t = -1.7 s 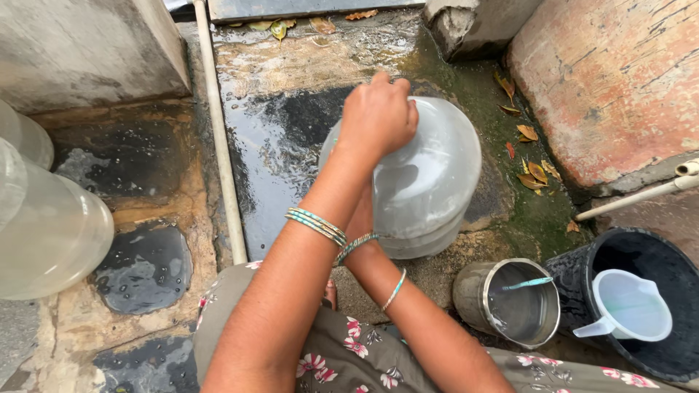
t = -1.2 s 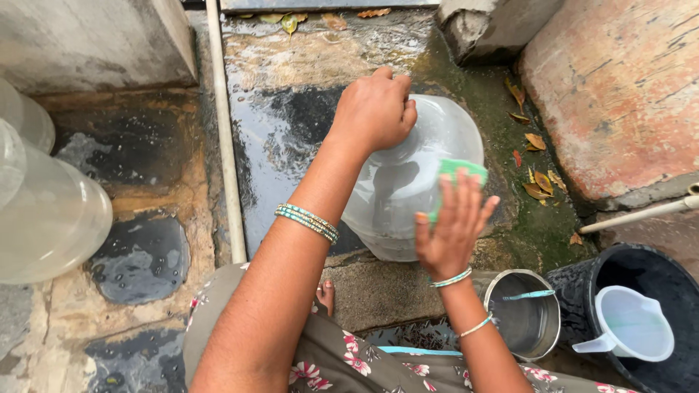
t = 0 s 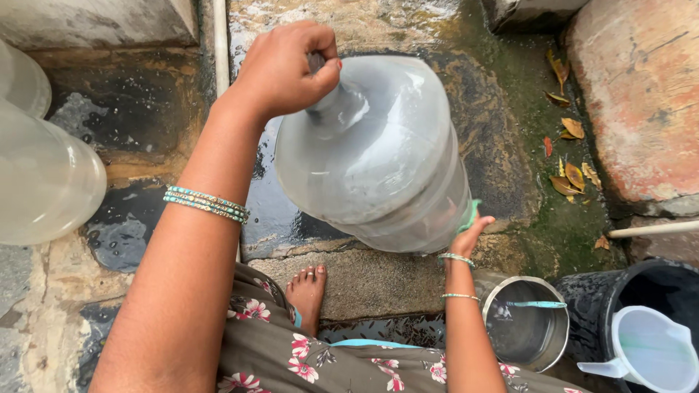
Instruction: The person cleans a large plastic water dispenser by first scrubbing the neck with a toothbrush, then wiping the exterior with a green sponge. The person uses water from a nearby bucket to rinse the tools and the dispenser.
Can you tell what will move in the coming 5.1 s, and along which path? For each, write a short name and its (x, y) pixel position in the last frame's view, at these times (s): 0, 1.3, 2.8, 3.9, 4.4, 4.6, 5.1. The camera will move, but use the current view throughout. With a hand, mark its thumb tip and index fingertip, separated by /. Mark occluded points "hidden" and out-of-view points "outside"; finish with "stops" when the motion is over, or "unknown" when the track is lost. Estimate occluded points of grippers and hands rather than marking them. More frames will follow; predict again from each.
large clear plastic water dispenser: (375, 155) (376, 158) (379, 154) (393, 157) (401, 161) (403, 158) (419, 170)
green sponge: (470, 215) (412, 189) (448, 220) (398, 207) (470, 147) (414, 191) (480, 108)
left hand: (332, 69)/(323, 64) (303, 55)/(294, 55) (324, 68)/(308, 63) (353, 66)/(333, 49) (390, 71)/(367, 30) (388, 66)/(360, 37) (459, 77)/(454, 39)
right hand: (498, 216)/(475, 196) (389, 233)/(423, 181) (452, 222)/(468, 204) (339, 257)/(398, 204) (472, 183)/(486, 123) (346, 239)/(393, 181) (491, 115)/(475, 93)

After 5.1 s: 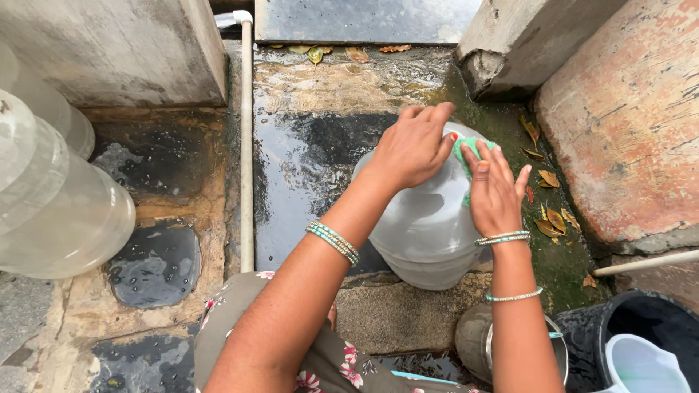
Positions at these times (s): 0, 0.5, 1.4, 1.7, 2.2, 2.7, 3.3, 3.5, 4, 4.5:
large clear plastic water dispenser: (424, 207) (438, 209) (429, 199) (430, 197) (417, 193) (408, 204) (379, 205) (376, 204) (385, 202) (387, 199)
green sponge: (471, 158) (373, 174) (498, 217) (448, 235) (450, 282) (452, 280) (411, 207) (421, 227) (444, 252) (363, 257)
left hand: (453, 133)/(448, 105) (461, 145)/(451, 136) (435, 132)/(425, 125) (432, 134)/(423, 129) (412, 130)/(404, 125) (397, 104)/(386, 105) (345, 91)/(337, 93) (343, 91)/(337, 91) (356, 87)/(348, 85) (351, 89)/(339, 89)
right hand: (480, 164)/(465, 146) (347, 215)/(366, 183) (474, 252)/(500, 218) (412, 274)/(459, 243) (494, 282)/(464, 264) (504, 275)/(455, 259) (410, 273)/(421, 204) (391, 272)/(426, 230) (462, 267)/(457, 237) (321, 297)/(346, 254)

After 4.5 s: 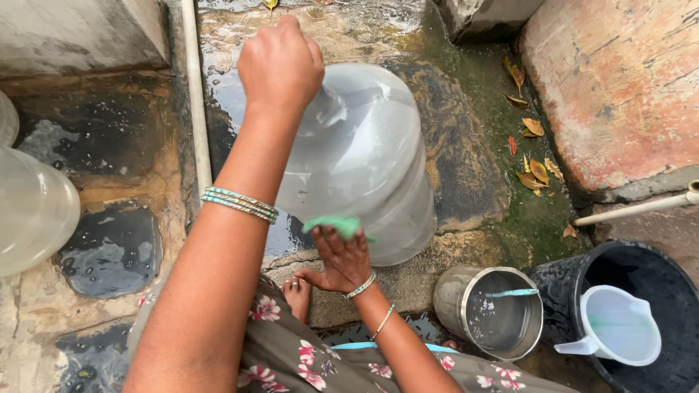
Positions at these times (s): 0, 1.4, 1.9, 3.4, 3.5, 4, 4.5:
large clear plastic water dispenser: (356, 164) (346, 155) (342, 156) (360, 163) (359, 162) (356, 160) (348, 159)
green sponge: (336, 227) (441, 212) (412, 254) (414, 148) (392, 153) (433, 207) hidden
left hand: (303, 37)/(289, 38) (304, 57)/(287, 46) (292, 53)/(276, 42) (304, 68)/(297, 66) (303, 68)/(296, 66) (304, 68)/(295, 67) (281, 67)/(271, 69)
right hand: (296, 271)/(316, 226) (461, 216)/(450, 198) (458, 240)/(416, 224) (418, 189)/(426, 133) (353, 218)/(382, 151) (419, 222)/(438, 201) (444, 236)/(414, 215)

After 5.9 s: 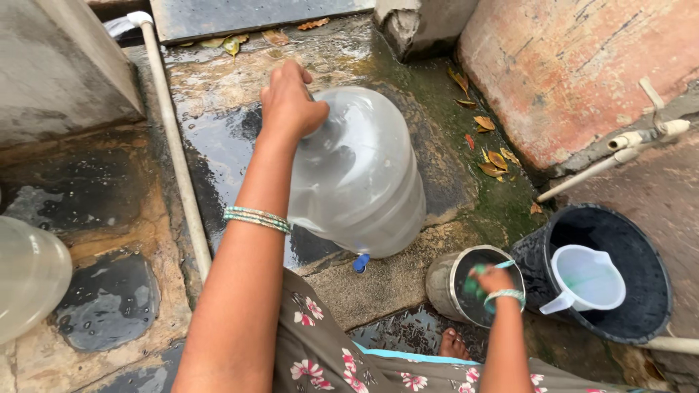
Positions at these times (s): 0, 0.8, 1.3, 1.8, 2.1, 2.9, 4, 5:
large clear plastic water dispenser: (354, 172) (359, 177) (359, 170) (355, 176) (363, 168) (339, 170) (329, 172) (330, 173)
green sponge: (476, 282) (377, 112) (348, 160) (385, 118) (349, 166) (398, 160) (431, 213) (359, 172)
left hand: (317, 104)/(304, 77) (349, 110)/(344, 99) (327, 103)/(321, 94) (343, 95)/(337, 87) (340, 94)/(334, 82) (311, 105)/(300, 96) (273, 103)/(263, 98) (256, 104)/(233, 101)
right hand: (464, 266)/(468, 272) (387, 105)/(386, 101) (321, 201)/(320, 166) (385, 129)/(382, 105) (324, 206)/(323, 179) (397, 192)/(406, 159) (454, 211)/(423, 205) (384, 218)/(366, 165)

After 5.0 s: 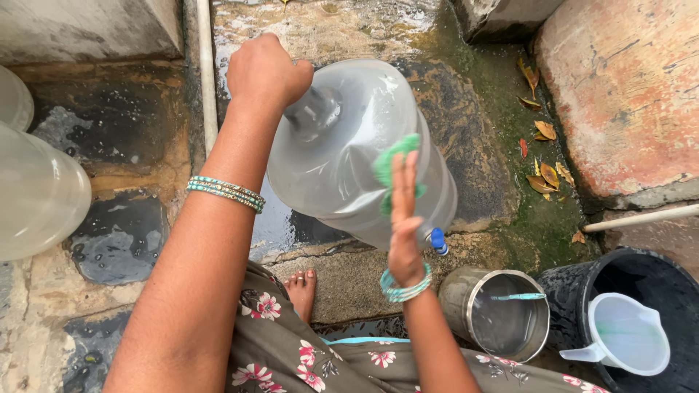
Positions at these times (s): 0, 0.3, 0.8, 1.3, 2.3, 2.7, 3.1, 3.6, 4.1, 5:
large clear plastic water dispenser: (362, 156) (369, 159) (397, 173) (406, 172) (415, 182) (401, 177) (405, 171) (398, 168) (383, 174) (372, 164)
green sponge: (395, 167) (436, 154) (463, 120) (412, 180) (346, 138) (410, 179) (427, 193) (438, 180) (458, 206) (447, 210)
left hand: (298, 64)/(274, 56) (322, 69)/(300, 59) (406, 97)/(388, 79) (430, 107)/(407, 85) (438, 119)/(420, 93) (413, 114)/(399, 89) (414, 101)/(397, 76) (401, 103)/(386, 84) (351, 114)/(342, 96) (319, 99)/(310, 85)
right hand: (413, 225)/(405, 159) (447, 190)/(443, 149) (480, 152)/(468, 114) (373, 222)/(385, 177) (320, 169)/(340, 130) (372, 217)/(383, 172) (376, 231)/(429, 192) (404, 227)/(450, 176) (480, 200)/(450, 190) (471, 193)/(442, 192)

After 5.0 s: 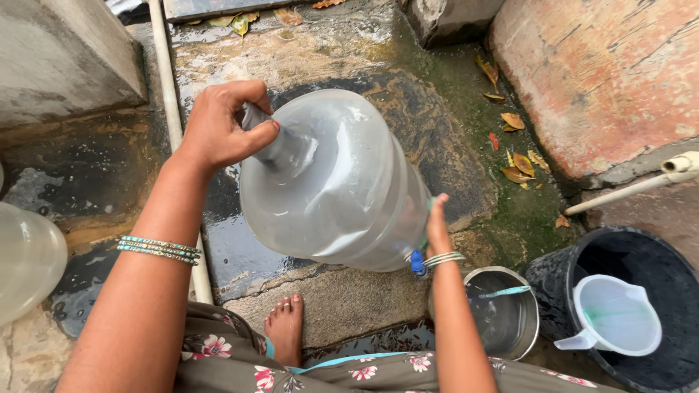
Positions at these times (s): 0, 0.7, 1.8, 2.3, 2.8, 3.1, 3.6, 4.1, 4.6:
large clear plastic water dispenser: (336, 181) (327, 192) (336, 190) (340, 179) (346, 182) (353, 179) (370, 185) (379, 184) (354, 175)
green sponge: (429, 213) (427, 235) (411, 188) (408, 188) (389, 134) (354, 180) (384, 119) (294, 158) (419, 157)
left hand: (272, 127)/(262, 114) (271, 124)/(233, 102) (273, 96)/(243, 92) (298, 103)/(242, 84) (323, 112)/(290, 87) (335, 111)/(297, 89) (359, 100)/(342, 82) (374, 107)/(354, 89) (322, 100)/(304, 87)
right hand: (448, 194)/(423, 196) (481, 234)/(433, 209) (430, 208)/(415, 181) (386, 218)/(409, 184) (405, 180)/(384, 128) (321, 247)/(334, 180) (331, 171)/(368, 112) (276, 209)/(284, 168) (389, 206)/(414, 164)

